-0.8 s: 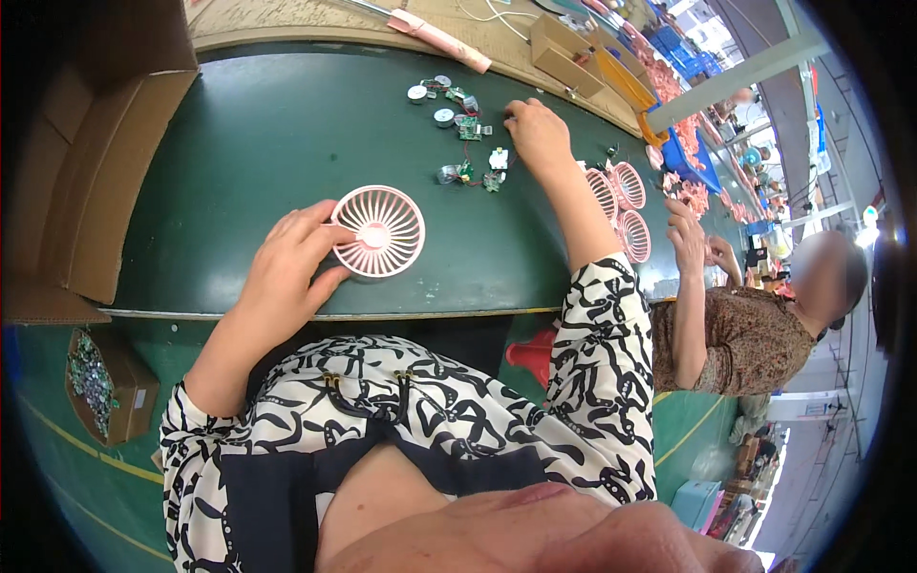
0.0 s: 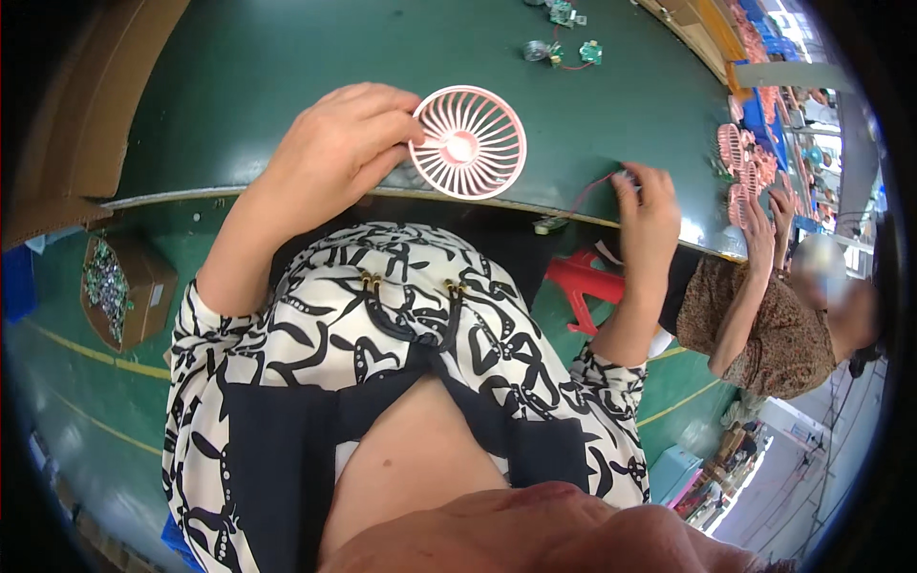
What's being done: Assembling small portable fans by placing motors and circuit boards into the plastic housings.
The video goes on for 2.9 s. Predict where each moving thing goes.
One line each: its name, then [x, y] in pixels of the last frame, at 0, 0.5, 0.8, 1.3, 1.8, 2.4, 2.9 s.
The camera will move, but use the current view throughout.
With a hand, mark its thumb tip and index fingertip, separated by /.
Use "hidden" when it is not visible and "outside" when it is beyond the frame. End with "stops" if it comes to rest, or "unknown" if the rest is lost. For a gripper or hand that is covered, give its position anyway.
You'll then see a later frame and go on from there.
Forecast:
pink round fan grille housing: [466, 142] [447, 158] [435, 157] [444, 157] [456, 159] [709, 180] [710, 169]
small motor with wired green circuit board: [625, 179] [582, 133] [484, 164] [480, 158] [458, 162] hidden hidden
left hand: [393, 151]/[410, 132] [394, 170]/[407, 146] [396, 175]/[414, 149] [396, 167]/[416, 146] [390, 171]/[404, 145] [275, 127]/[275, 112] [270, 100]/[273, 92]
right hand: [621, 176]/[630, 163] [557, 141]/[576, 130] [457, 181]/[469, 156] [458, 179]/[464, 142] [456, 222]/[448, 169] [659, 168]/[684, 143] [579, 144]/[592, 122]

